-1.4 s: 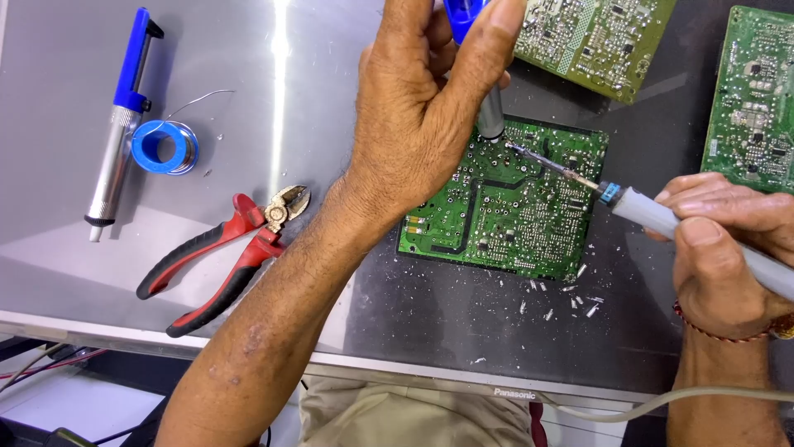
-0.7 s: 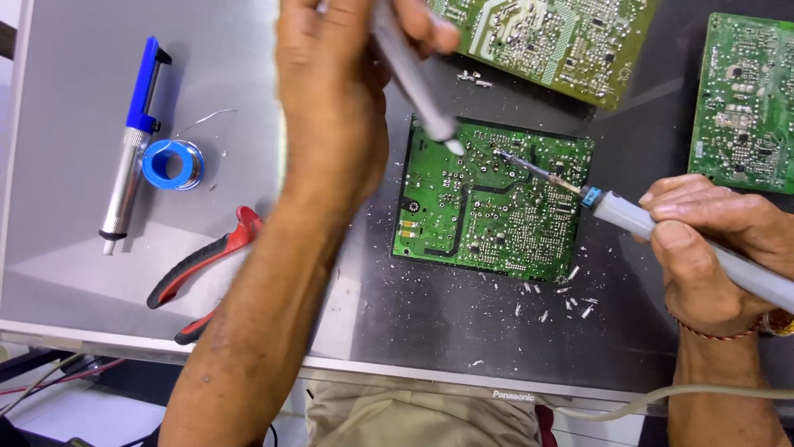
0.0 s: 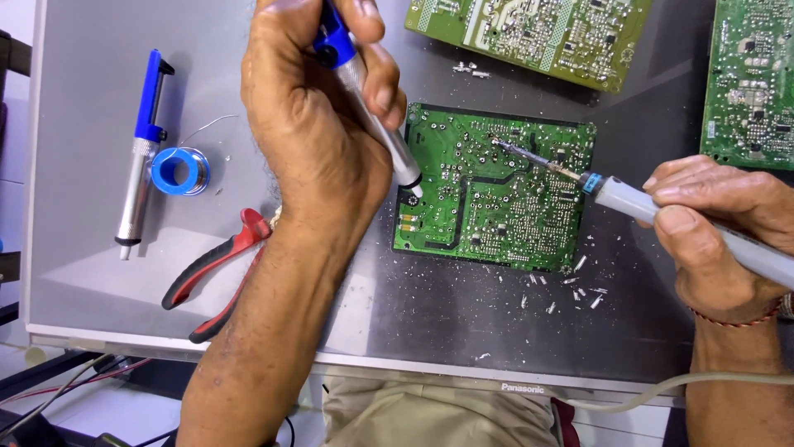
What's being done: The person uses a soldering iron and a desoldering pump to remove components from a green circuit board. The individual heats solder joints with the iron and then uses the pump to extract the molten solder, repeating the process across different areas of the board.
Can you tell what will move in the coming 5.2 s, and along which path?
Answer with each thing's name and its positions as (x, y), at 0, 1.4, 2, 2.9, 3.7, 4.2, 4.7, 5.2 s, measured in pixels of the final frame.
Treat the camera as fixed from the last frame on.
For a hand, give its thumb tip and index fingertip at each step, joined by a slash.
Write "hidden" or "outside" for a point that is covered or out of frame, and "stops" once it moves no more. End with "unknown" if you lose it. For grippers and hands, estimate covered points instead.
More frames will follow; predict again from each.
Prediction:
blue and silver desoldering pump: (345, 62) (420, 59) (425, 74) (374, 59) (402, 73) stops
left hand: (306, 2)/(336, 25) (442, 39)/(425, 14) (471, 66)/(440, 48) (390, 36)/(363, 17) (434, 53)/(410, 35) stops

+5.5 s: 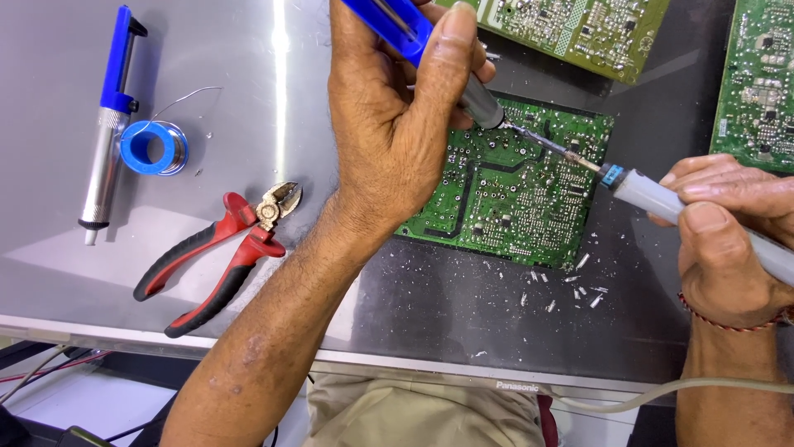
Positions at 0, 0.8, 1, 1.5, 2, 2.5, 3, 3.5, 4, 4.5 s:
blue and silver desoldering pump: (419, 46) (418, 46) (418, 47) (419, 46) (416, 47) (405, 44) (407, 42) (407, 41) (407, 24) (352, 25)
left hand: (459, 22)/outside (460, 24)/outside (463, 23)/outside (458, 23)/outside (456, 22)/outside (442, 17)/outside (447, 20)/outside (445, 15)/outside outside outside/(376, 2)
right hand: (694, 209)/(687, 201) (695, 207)/(688, 201) (695, 205)/(692, 194) (699, 207)/(701, 196) (701, 202)/(700, 191) (703, 203)/(694, 194) (704, 204)/(701, 192) (698, 202)/(696, 188) (695, 204)/(699, 195) (681, 190)/(687, 188)

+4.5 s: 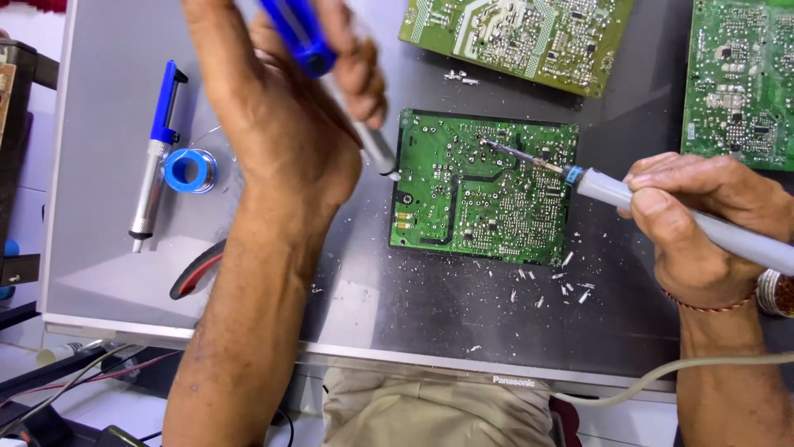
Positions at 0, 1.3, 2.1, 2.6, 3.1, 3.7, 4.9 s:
blue and silver desoldering pump: (320, 65) (424, 50) (440, 61) (452, 65) (414, 67) (370, 69) (338, 60)
grey soldering iron: (618, 195) (621, 195) (624, 196) (623, 196) (634, 194) (623, 198) (620, 197)
left hand: outside/(341, 48) (458, 24)/(451, 42) (476, 35)/(464, 32) (484, 47)/(476, 41) unknown
right hand: (641, 186)/(646, 184) (658, 203)/(659, 191) (665, 203)/(664, 188) (665, 202)/(665, 187) (676, 206)/(676, 188) (662, 204)/(662, 194) (658, 204)/(661, 192)

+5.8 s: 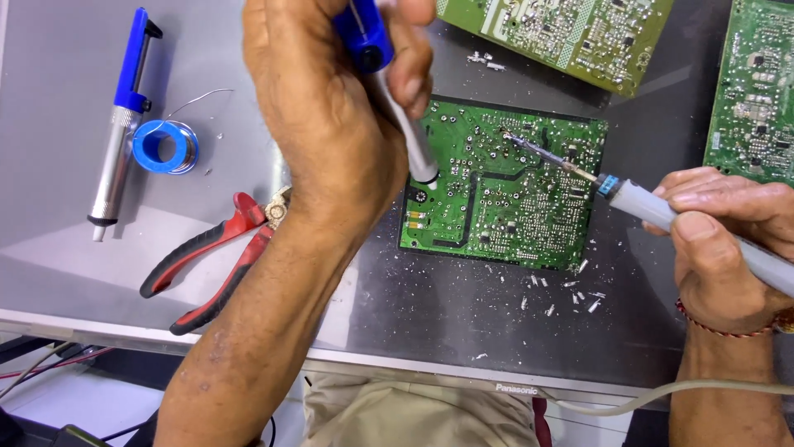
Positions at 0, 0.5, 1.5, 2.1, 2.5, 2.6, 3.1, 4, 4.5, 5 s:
blue and silver desoldering pump: (375, 65) (352, 20) (440, 40) (443, 43) (443, 44) (442, 43) (441, 44) (436, 49) (444, 57) (393, 30)
grey soldering iron: (649, 209) (651, 207) (648, 206) (649, 206) (648, 205) (647, 205) (649, 207) (644, 207) (645, 207) (687, 201)
left hand: outside/(417, 9) outside (490, 1)/outside (497, 10)/outside (498, 9)/outside (496, 8)/outside (495, 9)/outside (483, 16)/outside (485, 31)/(441, 3) outside
right hand: (691, 217)/(695, 205) (691, 219)/(692, 204) (694, 215)/(696, 204) (695, 214)/(698, 206) (691, 212)/(693, 202) (692, 211)/(694, 201) (692, 216)/(694, 206) (689, 215)/(690, 205) (688, 215)/(690, 205) (731, 225)/(734, 210)

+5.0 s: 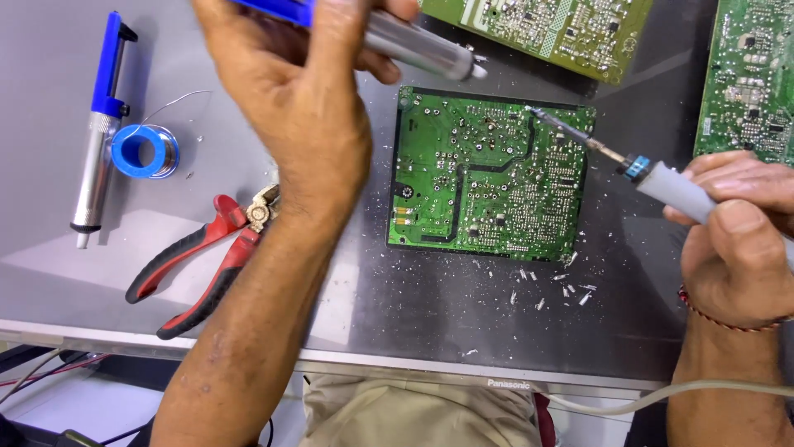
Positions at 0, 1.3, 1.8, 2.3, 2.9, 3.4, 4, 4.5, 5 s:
blue and silver desoldering pump: (354, 25) hidden hidden hidden outside (394, 48) (422, 73) (423, 76) (394, 54)
grey soldering iron: (676, 190) (659, 180) (658, 181) (658, 182) (744, 210) (686, 210) (675, 209) stops
right hand: (721, 213)/(723, 198) (702, 183)/(698, 181) (699, 189)/(697, 170) (702, 188)/(705, 182) outside/(786, 194) (745, 213)/(733, 195) (731, 211)/(712, 194) stops

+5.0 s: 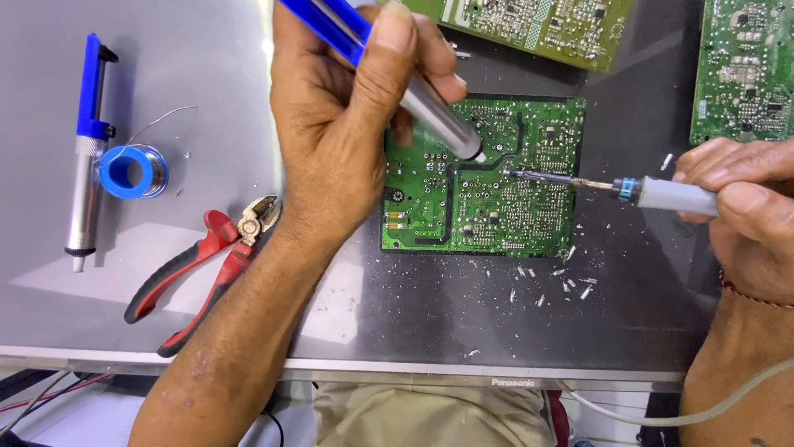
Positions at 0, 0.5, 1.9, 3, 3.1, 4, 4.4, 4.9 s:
blue and silver desoldering pump: (372, 60) (303, 109) (420, 86) (313, 44) (331, 51) (382, 67) stops
grey soldering iron: (670, 196) (671, 195) (669, 194) (706, 171) (700, 174) (664, 184) (671, 187) (673, 183)
left hand: (394, 23)/(378, 4) outside/(331, 99) (463, 96)/(438, 57) (316, 11)/outside (344, 24)/outside (411, 60)/(386, 26) (415, 61)/(392, 26) (418, 65)/(394, 28)
right hand: (728, 195)/(710, 180) (729, 194)/(719, 174) (727, 194)/(709, 176) (767, 176)/(746, 162) (760, 178)/(738, 163) (719, 190)/(704, 171) (725, 189)/(710, 174) (732, 188)/(716, 170)

